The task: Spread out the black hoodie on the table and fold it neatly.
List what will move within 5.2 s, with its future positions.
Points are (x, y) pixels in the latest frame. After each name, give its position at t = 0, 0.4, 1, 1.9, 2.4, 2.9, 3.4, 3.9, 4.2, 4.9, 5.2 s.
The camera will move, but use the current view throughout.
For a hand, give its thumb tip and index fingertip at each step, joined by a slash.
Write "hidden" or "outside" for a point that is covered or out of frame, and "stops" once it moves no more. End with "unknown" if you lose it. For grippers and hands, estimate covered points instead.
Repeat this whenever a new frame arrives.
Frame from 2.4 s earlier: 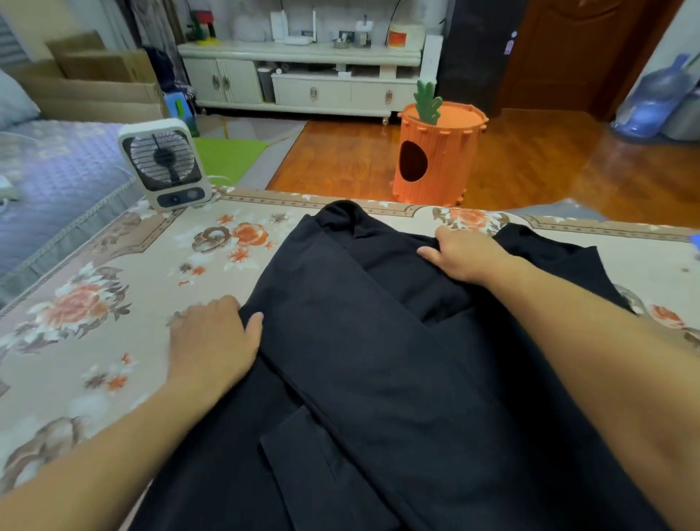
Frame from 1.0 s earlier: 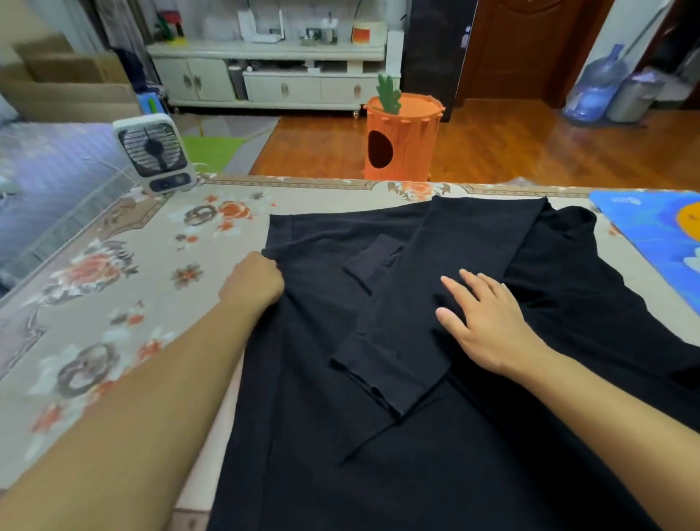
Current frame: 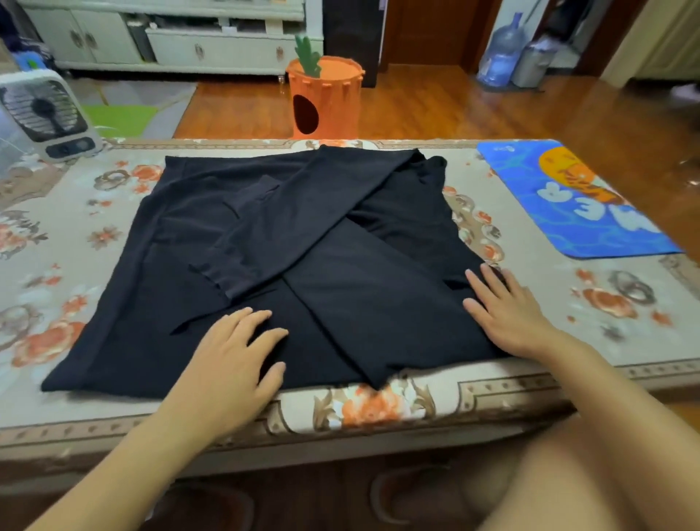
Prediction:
black hoodie: (295, 268) (298, 269) (297, 269) (311, 255) (305, 255) (309, 253) (315, 259) (306, 263) (306, 262) (307, 255) (302, 255)
left hand: (283, 367)/(283, 338) (338, 364)/(331, 348) (454, 287)/(455, 278) (394, 257)/(403, 268) (418, 286)/(421, 276) (431, 268)/(432, 248) (400, 241)/(400, 222) (365, 234)/(362, 217) (365, 235)/(361, 217) (357, 230)/(341, 207) (357, 235)/(353, 222)
right hand: (463, 299)/(468, 274) (499, 281)/(507, 259) (490, 288)/(487, 273) (466, 284)/(437, 264) (457, 290)/(428, 273) (471, 287)/(451, 290) (495, 231)/(478, 230) (411, 173)/(413, 171) (402, 169)/(392, 170) (390, 171)/(389, 185) (399, 175)/(417, 156)

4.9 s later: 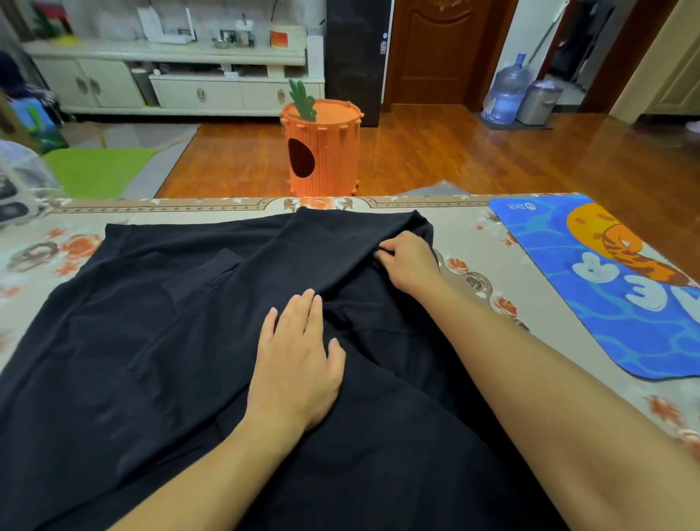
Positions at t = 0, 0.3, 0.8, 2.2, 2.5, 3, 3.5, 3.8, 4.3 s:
black hoodie: (268, 361) (261, 361) (256, 370) outside outside outside stops
left hand: (331, 340)/(313, 300) (331, 347)/(330, 319) (332, 351)/(333, 319) outside outside outside/(266, 440) outside/(264, 443) (294, 514)/(285, 427) outside/(26, 499)
right hand: (381, 245)/(380, 260) (393, 248)/(417, 222) (381, 288)/(372, 267) outside (458, 412)/(434, 403) outside/(338, 530) (377, 478)/(381, 402) (459, 440)/(461, 389) (351, 453)/(364, 388)

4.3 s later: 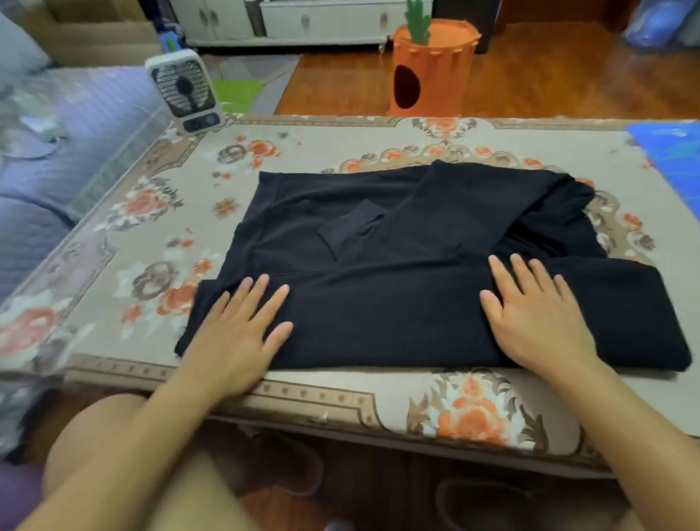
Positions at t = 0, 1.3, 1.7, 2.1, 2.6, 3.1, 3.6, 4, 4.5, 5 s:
black hoodie: (427, 274) (401, 289) (400, 287) (398, 283) (398, 283) (394, 264) (413, 307) (417, 315) (399, 313) (395, 312)
left hand: (287, 323)/(283, 284) (495, 291)/(490, 262) (507, 302)/(501, 268) (501, 350)/(496, 300) (344, 185)/(339, 162) (321, 177)/(304, 174) (252, 261)/(264, 254) (439, 268)/(447, 242) (522, 309)/(526, 263) (519, 300)/(512, 254)
right hand: (488, 292)/(497, 257) (548, 298)/(580, 311) (570, 305)/(597, 311) (576, 325)/(591, 293) (473, 181)/(470, 161) (480, 200)/(495, 188) (585, 294)/(560, 281) (578, 310)/(540, 293) (633, 219)/(639, 237) (641, 249)/(636, 254)

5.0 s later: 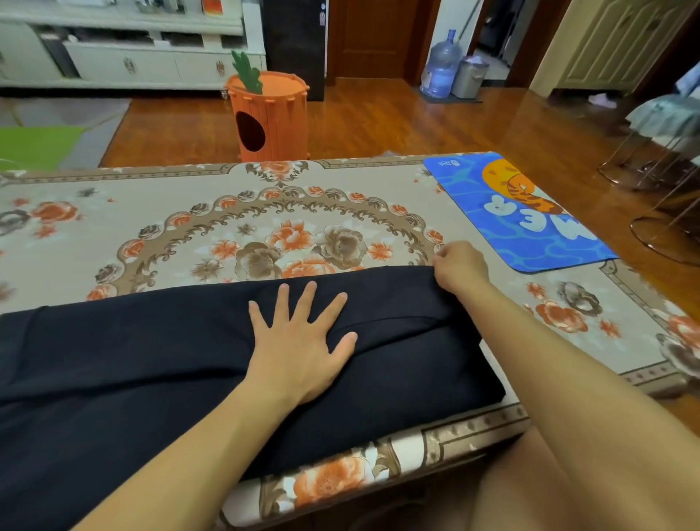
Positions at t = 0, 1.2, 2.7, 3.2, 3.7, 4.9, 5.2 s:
black hoodie: (246, 372) (287, 363) (281, 366) (281, 362) (283, 368) (198, 383) (238, 360)
left hand: (352, 330)/(341, 286) (46, 351)/(34, 329) (4, 417)/(26, 419) (28, 383)/outside (35, 390)/outside (157, 252)/(149, 235) (333, 313)/(323, 306)
right hand: (440, 259)/(439, 263) (296, 302)/(302, 277) (291, 370)/(264, 336) (284, 326)/(284, 292) (286, 327)/(286, 295) (299, 372)/(280, 315) (341, 387)/(322, 327)

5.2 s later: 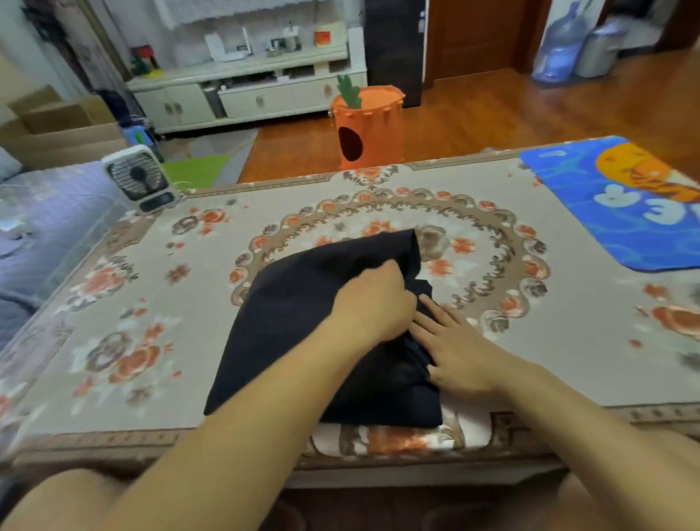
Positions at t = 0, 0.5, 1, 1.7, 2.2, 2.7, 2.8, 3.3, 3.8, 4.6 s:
black hoodie: (328, 328) (331, 338) (345, 341) (337, 351) (376, 325) (376, 328) (376, 328) (376, 326) (387, 344) (655, 183)
left hand: (405, 293)/(398, 288) (425, 308)/(414, 294) (303, 322)/(288, 289) (405, 387)/(386, 331) (285, 389)/(341, 373) (364, 296)/(351, 266) (369, 302)/(359, 273) (306, 319)/(295, 311) (335, 334)/(349, 328) (614, 196)/(612, 194)
right hand: (411, 359)/(398, 308) (433, 351)/(415, 314) (371, 253)/(394, 274) (347, 291)/(348, 266) (426, 306)/(438, 267) (375, 279)/(377, 251) (376, 281)/(379, 252) (442, 301)/(455, 279) (441, 330)/(431, 333) (698, 192)/outside

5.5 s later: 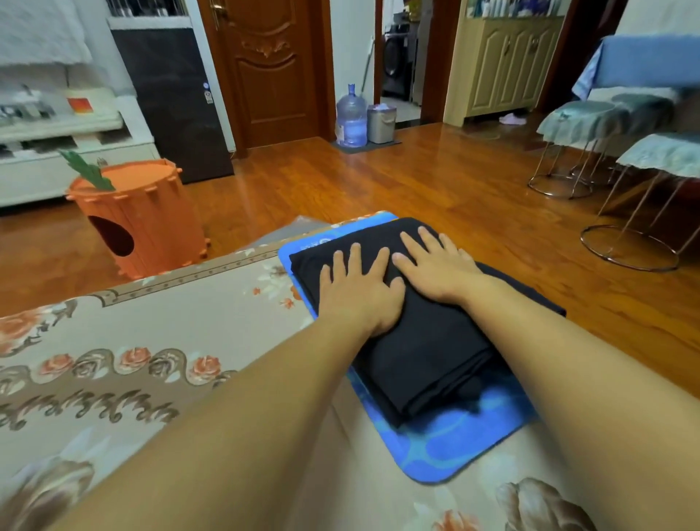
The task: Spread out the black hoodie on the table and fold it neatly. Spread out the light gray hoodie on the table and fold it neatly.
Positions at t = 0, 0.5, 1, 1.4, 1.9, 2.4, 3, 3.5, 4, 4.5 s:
light gray hoodie: hidden hidden hidden hidden hidden hidden hidden hidden outside (184, 481)
left hand: (395, 278)/(381, 248) (324, 418)/(320, 353) unknown
right hand: (396, 258)/(404, 237) (426, 345)/(442, 296) unknown

